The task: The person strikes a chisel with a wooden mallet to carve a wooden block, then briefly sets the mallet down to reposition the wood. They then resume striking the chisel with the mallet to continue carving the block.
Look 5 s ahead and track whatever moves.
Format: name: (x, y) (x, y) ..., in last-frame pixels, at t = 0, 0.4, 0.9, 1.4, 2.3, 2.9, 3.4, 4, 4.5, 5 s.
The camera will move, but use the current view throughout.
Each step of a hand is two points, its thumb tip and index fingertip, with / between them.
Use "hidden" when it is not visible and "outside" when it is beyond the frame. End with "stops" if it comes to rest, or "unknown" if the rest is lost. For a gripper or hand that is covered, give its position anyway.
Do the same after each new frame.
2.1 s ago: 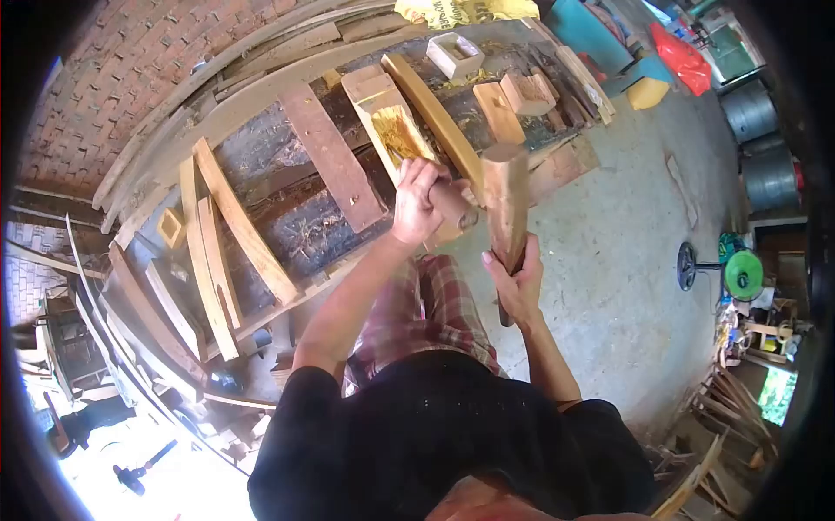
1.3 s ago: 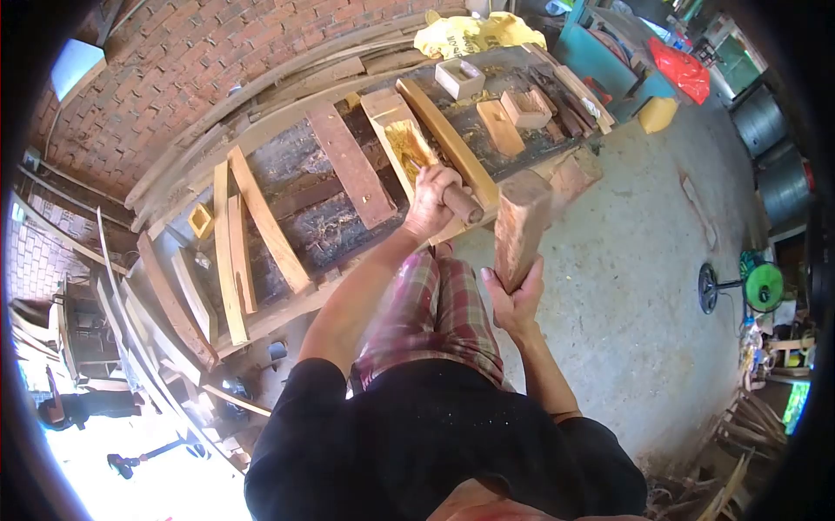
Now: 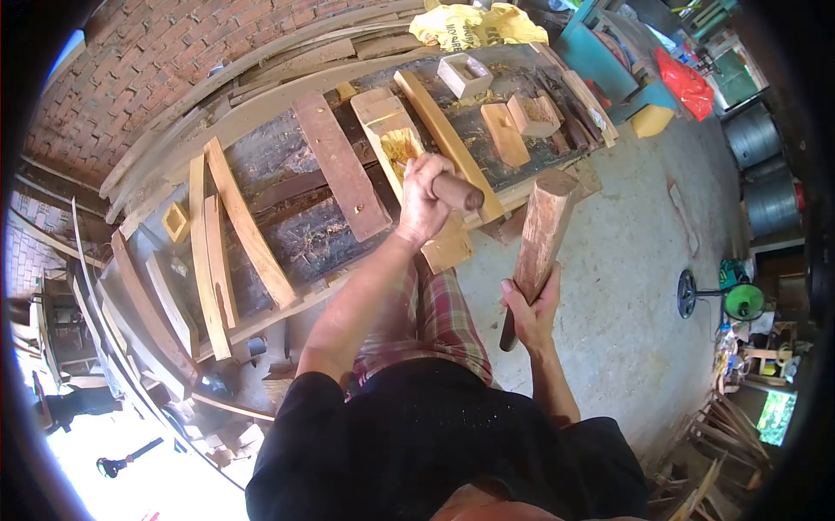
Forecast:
wooden mallet: (540, 244) (538, 253) (546, 264) (548, 267) (539, 254) (516, 224) (619, 304) (506, 235) (595, 283) (513, 244)
wooden-handled chisel: (447, 189) (440, 192) (411, 135) (460, 210) (455, 200) (455, 166) (457, 203) (460, 190) (443, 186) (448, 218)
left hand: (460, 186)/(454, 181) (450, 186)/(445, 174) (441, 135)/(428, 134) (474, 201)/(458, 195) (464, 193)/(456, 185) (452, 171)/(452, 160) (464, 192)/(455, 188) (460, 190)/(460, 177) (449, 186)/(445, 179) (457, 207)/(445, 205)
right hand: (508, 284)/(530, 264) (502, 295)/(525, 277) (512, 301)/(531, 286) (518, 305)/(536, 288) (505, 286)/(526, 270) (496, 265)/(513, 243) (513, 283)/(530, 261) (483, 272)/(502, 256) (521, 280)/(538, 265) (496, 280)/(517, 254)

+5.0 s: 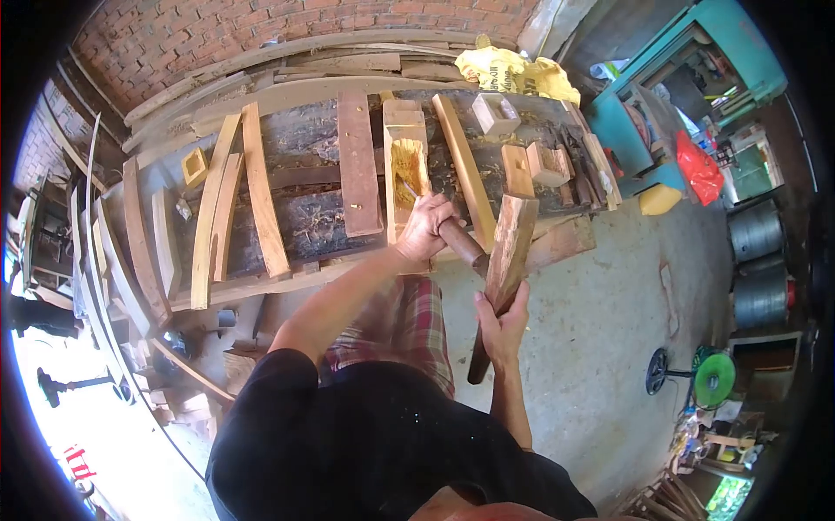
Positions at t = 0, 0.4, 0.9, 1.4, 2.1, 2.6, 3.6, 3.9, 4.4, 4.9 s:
wooden mallet: (505, 267) (491, 267) (519, 291) (471, 282) (469, 279) (506, 284) (514, 300) (508, 291) (528, 317) (490, 282)
wooden-handled chisel: (451, 232) (436, 224) (434, 239) (432, 240) (430, 246) (444, 219) (437, 235) (428, 237) (427, 232) (436, 246)
left hand: (461, 224)/(452, 219) (453, 216)/(439, 211) (439, 232)/(436, 224) (443, 229)/(433, 224) (436, 236)/(434, 228) (442, 214)/(445, 206) (451, 222)/(439, 214) (450, 225)/(431, 214) (439, 209)/(426, 208) (446, 225)/(438, 221)
right hand: (482, 296)/(506, 277) (464, 295)/(483, 282) (471, 316)/(498, 304) (447, 322)/(462, 311) (451, 311)/(471, 300) (477, 304)/(494, 297) (482, 334)/(503, 312) (481, 326)/(500, 304) (476, 335)/(483, 317) (463, 319)/(486, 300)

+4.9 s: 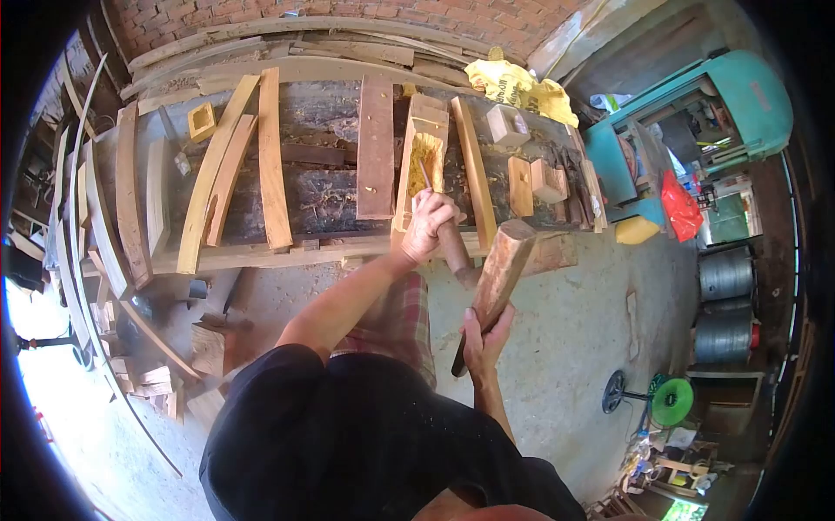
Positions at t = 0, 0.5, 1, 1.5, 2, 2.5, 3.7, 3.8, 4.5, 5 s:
wooden mallet: (497, 280) (471, 263) (512, 277) (523, 292) (540, 289) (520, 293) (507, 292) (508, 294) (483, 271) (514, 286)
wooden-handled chisel: (449, 240) (442, 216) (448, 218) (444, 219) (449, 214) (450, 220) (447, 154) (459, 185) (458, 214) (451, 215)
left hand: (460, 221)/(457, 216) (454, 209)/(449, 203) (461, 203)/(451, 200) (452, 203)/(448, 198) (459, 199)/(450, 196) (461, 200)/(453, 198) (467, 162)/(457, 147) (475, 196)/(472, 177) (472, 209)/(464, 202) (466, 208)/(456, 200)
right hand: (469, 312)/(490, 296) (453, 303)/(481, 284) (480, 312)/(513, 292) (485, 308)/(518, 298) (490, 312)/(523, 293) (481, 300)/(502, 286) (483, 317)/(501, 295) (483, 319)/(500, 297) (466, 305)/(487, 288) (474, 319)/(510, 303)

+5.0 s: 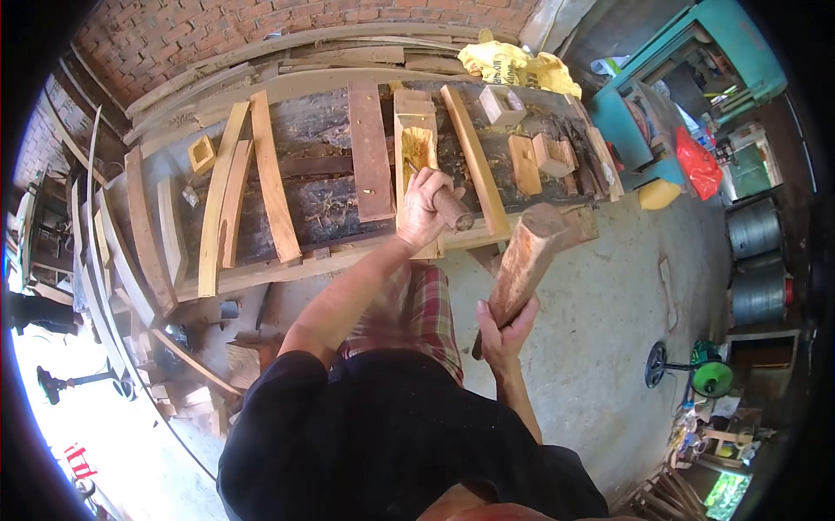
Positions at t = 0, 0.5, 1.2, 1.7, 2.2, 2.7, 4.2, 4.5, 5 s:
wooden mallet: (519, 268) (570, 306) (571, 313) (579, 306) (483, 254) (560, 275) (534, 309) (596, 353) (574, 335)
wooden-handled chisel: (446, 204) (451, 197) (446, 222) (449, 220) (443, 216) (446, 210) (440, 208) (440, 210) (448, 217)
right hand: (481, 307)/(518, 286) (498, 307)/(523, 290) (492, 307)/(514, 294) (510, 315)/(545, 292) (481, 293)/(501, 279) (518, 310)/(547, 291) (468, 322)/(491, 297) (508, 330)/(523, 312) (493, 326)/(516, 308)

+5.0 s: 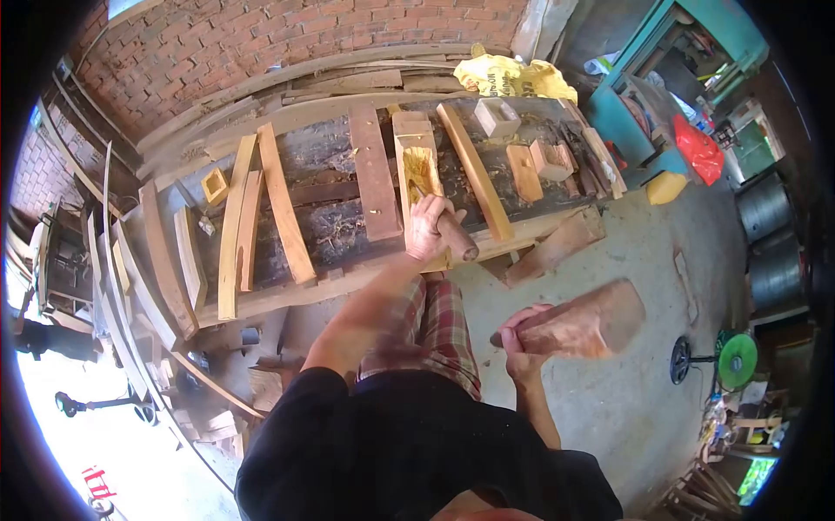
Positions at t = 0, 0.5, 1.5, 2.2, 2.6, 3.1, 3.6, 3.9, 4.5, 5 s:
wooden mallet: (577, 328) (485, 258) (562, 275) (541, 267) (549, 262) (516, 236) (505, 179) (507, 193) stops
wooden-handled chisel: (450, 229) (448, 213) (451, 218) (449, 219) (445, 217) (440, 219) (440, 219) (425, 144) (257, 231) (347, 182)
left hand: (461, 212)/(450, 209) (465, 206)/(451, 203) (461, 203)/(451, 200) (455, 203)/(447, 200) (451, 202)/(445, 197) (450, 201)/(441, 199) (455, 203)/(442, 199) (443, 147)/(433, 144) (283, 211)/(284, 224) (366, 188)/(359, 199)
right hand: (499, 328)/(519, 309) (479, 299)/(485, 300) (517, 302)/(543, 281) (497, 295)/(515, 284) (503, 290)/(527, 276) (505, 256)/(526, 249) (499, 190)/(513, 185) (448, 242)/(466, 230) (454, 225)/(424, 227) (475, 214)/(425, 211)

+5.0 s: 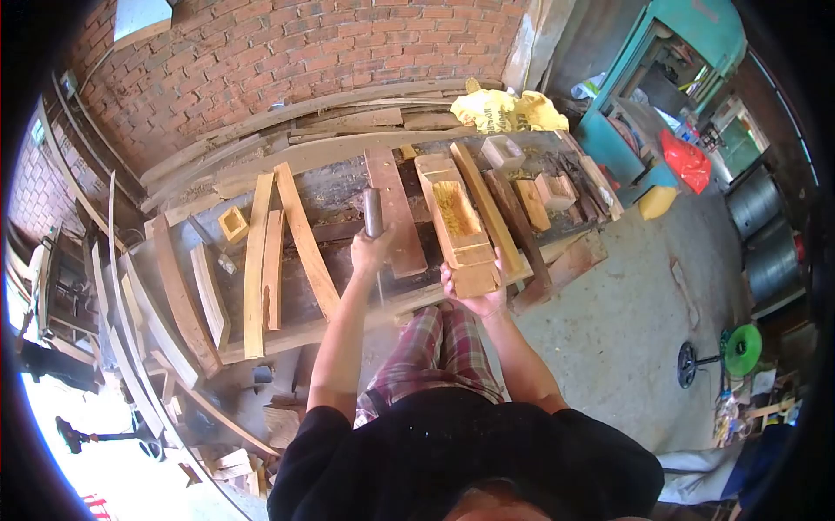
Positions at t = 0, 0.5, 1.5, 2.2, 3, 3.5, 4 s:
wooden-handled chisel: (373, 221) (367, 211) (340, 278) (369, 290) (429, 314) (420, 319) (415, 319)
wooden block with carved hollow: (457, 219) (451, 228) (421, 225) (437, 223) stops
left hand: (394, 228)/(384, 238) (385, 230)/(375, 226) (354, 289)/(343, 279) (387, 299)/(364, 284) (439, 326)/(425, 312) (429, 329)/(415, 313) (425, 331)/(407, 319)
right hand: (499, 248)/(453, 248) (492, 253)/(456, 258) (465, 252)/(427, 257) (479, 282)/(485, 278) (496, 401)/(492, 398) (499, 412)/(500, 406) (517, 411)/(516, 413)

